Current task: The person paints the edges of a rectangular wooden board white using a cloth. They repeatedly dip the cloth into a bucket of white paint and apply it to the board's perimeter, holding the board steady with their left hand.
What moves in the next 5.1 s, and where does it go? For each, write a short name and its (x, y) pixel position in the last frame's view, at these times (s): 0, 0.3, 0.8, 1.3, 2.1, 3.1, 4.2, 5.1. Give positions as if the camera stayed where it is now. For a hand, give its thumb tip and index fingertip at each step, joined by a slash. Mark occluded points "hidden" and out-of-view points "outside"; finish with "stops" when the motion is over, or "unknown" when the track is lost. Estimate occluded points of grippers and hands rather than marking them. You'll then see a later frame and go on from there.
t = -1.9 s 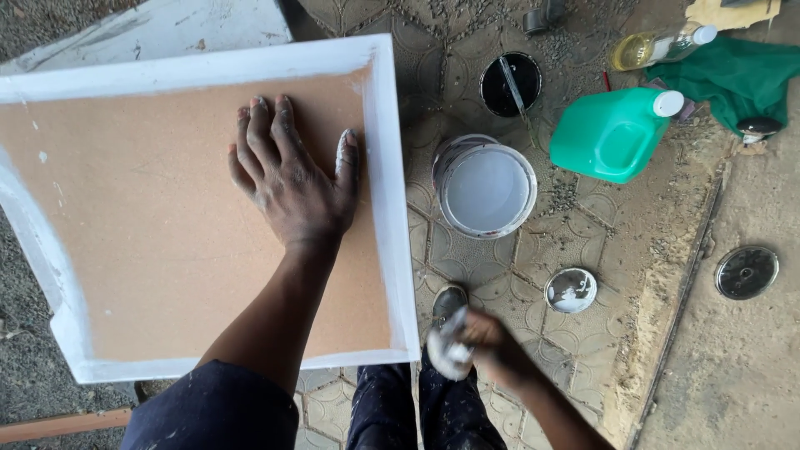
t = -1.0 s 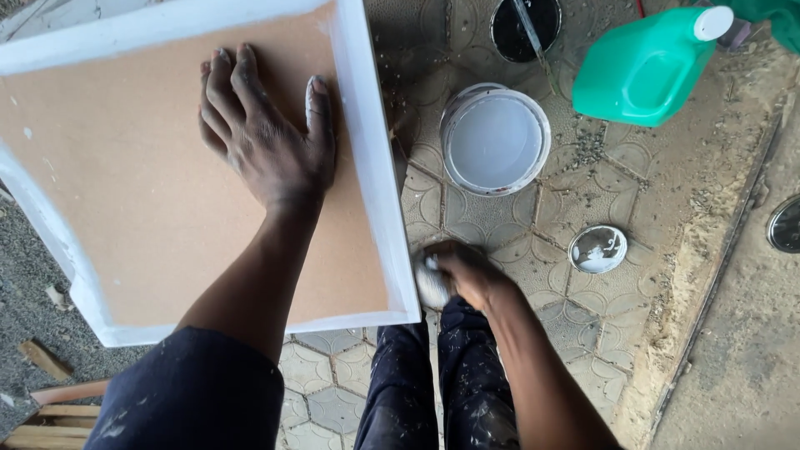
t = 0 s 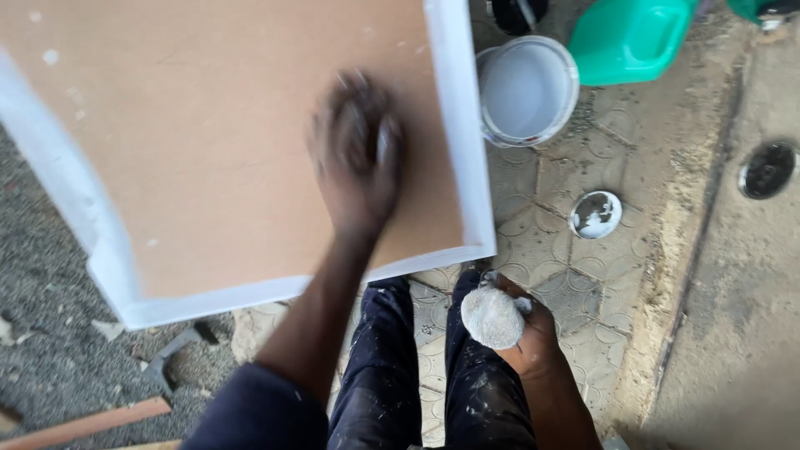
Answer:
wooden board with white edges: (256, 106) (261, 108) (304, 138) (283, 101) (257, 83) outside outside outside
paint-soaked cloth pad: (492, 316) (434, 298) (414, 255) (438, 62) (536, 145) (531, 86) (514, 98) (508, 106)
left hand: (386, 121)/(378, 95) (318, 276)/(330, 295) (300, 328)/(286, 310) (432, 227)/(440, 219) (433, 228)/(466, 157) outside outside outside
right hand: (509, 289)/(480, 281) (460, 293)/(435, 273) (447, 253)/(445, 233) (471, 68)/(467, 52) (572, 149)/(554, 122) (525, 91)/(537, 85) (535, 88)/(524, 92) (521, 89)/(513, 100)

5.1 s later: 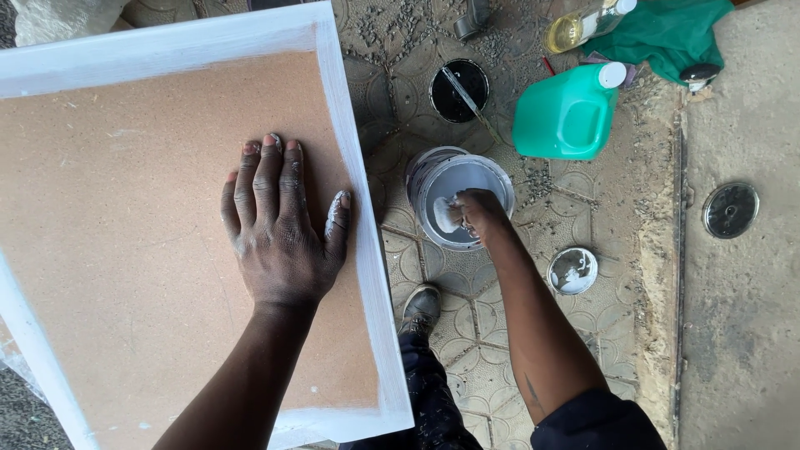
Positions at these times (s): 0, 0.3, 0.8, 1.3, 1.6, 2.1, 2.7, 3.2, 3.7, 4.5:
wooden board with white edges: (181, 247) (186, 247) (188, 247) (185, 251) (195, 246) (192, 250) (206, 252) (206, 252) (211, 253) (214, 240)
paint-soaked cloth pad: (449, 214) (447, 226) (448, 231) (445, 259) (449, 218) (421, 232) (424, 224) (406, 170) (362, 108) (392, 260)
right hand: (458, 198)/(453, 208) (448, 209)/(444, 215) (464, 209)/(449, 215) (467, 262)/(448, 250) (461, 221)/(460, 214) (446, 227)/(430, 228) (434, 229)/(429, 206) (415, 179)/(420, 147) (374, 116)/(367, 102) (398, 243)/(386, 241)

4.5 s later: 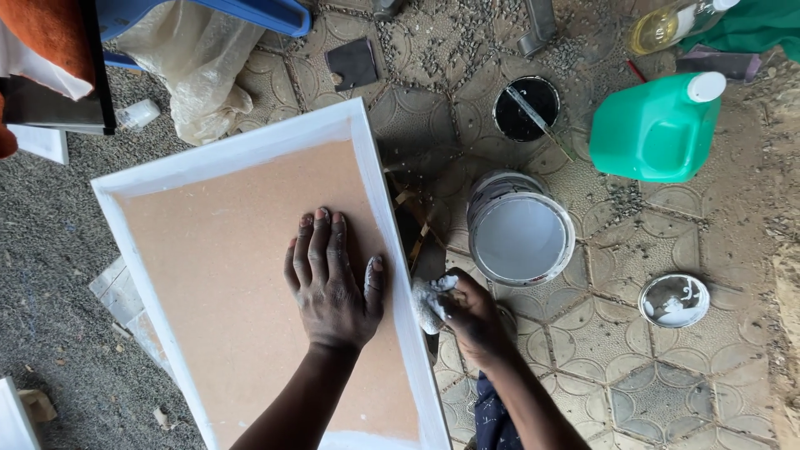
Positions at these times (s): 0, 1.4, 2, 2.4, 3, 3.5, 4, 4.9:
wooden board with white edges: (272, 300) (275, 297) (266, 291) (270, 292) (260, 293) (253, 305) (278, 320) (283, 318)
paint-soaked cloth pad: (430, 302) (371, 54) (401, 178) (438, 338) (414, 234) (439, 424) (426, 294) (458, 422)
left hand: (378, 259)/(336, 216) (366, 258)/(337, 216) (362, 257)/(333, 213) (363, 259)/(333, 217) (351, 261)/(332, 219) (346, 268)/(331, 218) (374, 301)/(339, 259) (372, 307)/(341, 267)
right hand: (434, 288)/(427, 283) (375, 34)/(383, 39) (409, 191)/(399, 174) (436, 323)/(433, 318) (414, 235)/(422, 218) (428, 418)/(430, 412) (430, 306)/(435, 286) (467, 416)/(471, 405)

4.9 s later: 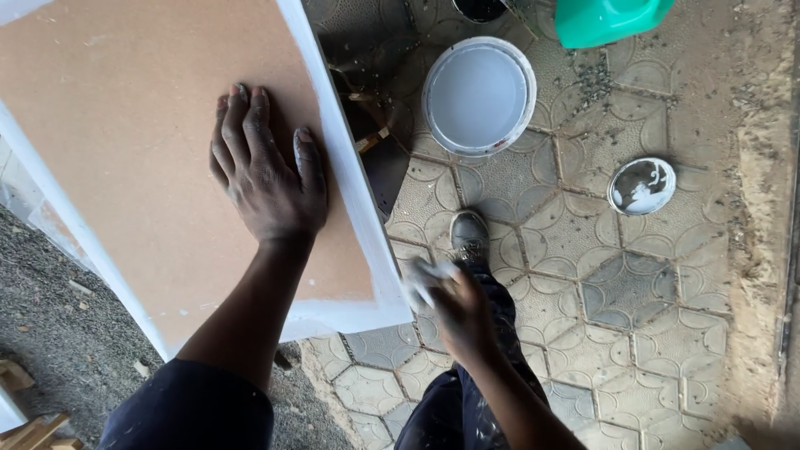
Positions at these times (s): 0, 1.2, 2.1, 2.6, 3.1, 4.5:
wooden board with white edges: (188, 138) (181, 140) (181, 149) (177, 161) (175, 172) (162, 179)
paint-soaked cloth pad: (424, 285) (370, 16) (437, 308) (386, 163) (384, 150) (413, 300)
left hand: (300, 126)/(258, 84) (302, 128)/(258, 85) (304, 127)/(258, 82) (301, 128)/(259, 82) (302, 131)/(260, 86) (273, 140)/(248, 84)
right hand: (432, 275)/(438, 269) (387, 20)/(372, 3) (428, 283)/(418, 296) (394, 168)/(395, 149) (387, 137)/(394, 147) (421, 318)/(406, 288)

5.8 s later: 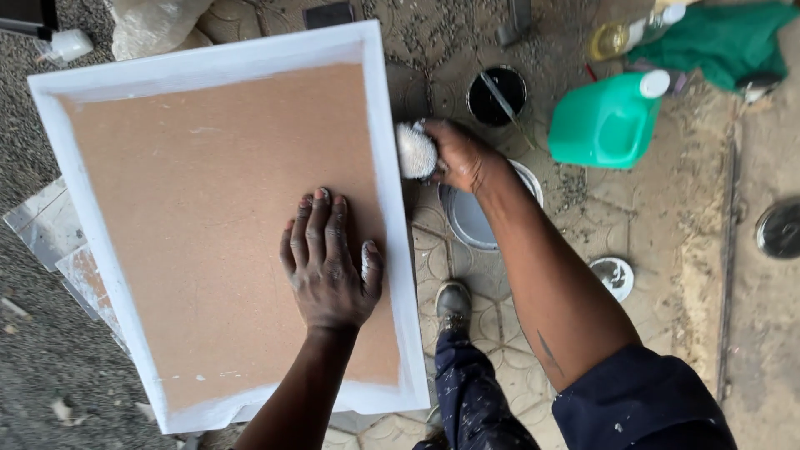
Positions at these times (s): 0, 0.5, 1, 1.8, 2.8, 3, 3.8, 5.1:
wooden board with white edges: (238, 231) (261, 217) (258, 227) (245, 234) (242, 231) (242, 232) (239, 242) (226, 259)
paint-soaked cloth pad: (416, 151) (428, 290) (458, 361) (487, 192) (472, 214) (472, 223) (485, 232) (486, 225)
left hand: (368, 244)/(339, 198) (371, 243)/(343, 198) (374, 245)/(346, 203) (371, 244)/(343, 205) (372, 243)/(345, 203) (371, 242)/(344, 203) (372, 245)/(341, 204) (379, 271)/(351, 229)
right hand: (414, 128)/(409, 137) (428, 280)/(421, 293) (458, 344)/(453, 351) (483, 192)/(486, 189) (478, 205)/(478, 210) (480, 207)/(479, 215) (486, 208)/(483, 219) (494, 221)/(500, 221)

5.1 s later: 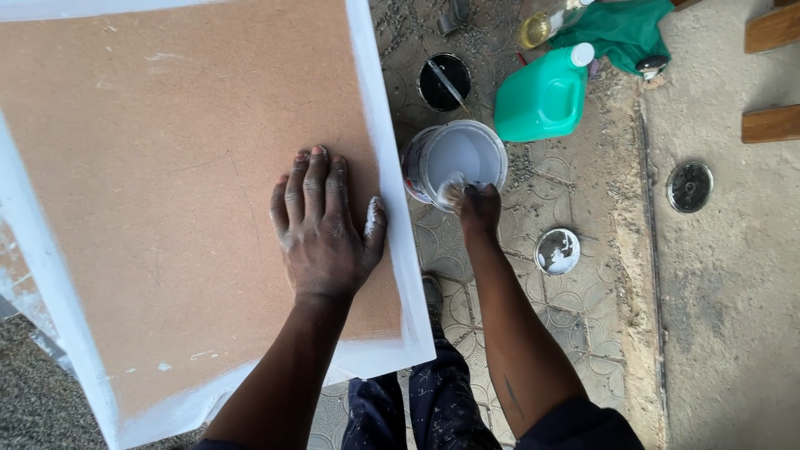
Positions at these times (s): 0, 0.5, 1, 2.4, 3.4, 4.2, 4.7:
wooden board with white edges: (200, 190) (189, 209) (229, 203) (200, 243) (182, 232) (177, 221) (193, 239)
paint-soaked cloth pad: (454, 193) (491, 262) (345, 354) (419, 280) (434, 224) (417, 205) (449, 234)
left hand: (376, 198)/(340, 159) (340, 212)/(331, 192) (269, 407)/(269, 428) (385, 377)/(377, 362) (390, 227)/(347, 186) (373, 193)/(327, 166) (354, 200)/(331, 201)
right hand: (461, 186)/(466, 188) (488, 241)/(470, 238) (363, 338)/(345, 324) (439, 243)/(430, 234) (469, 222)/(456, 215) (457, 205)/(447, 215) (479, 238)/(466, 231)

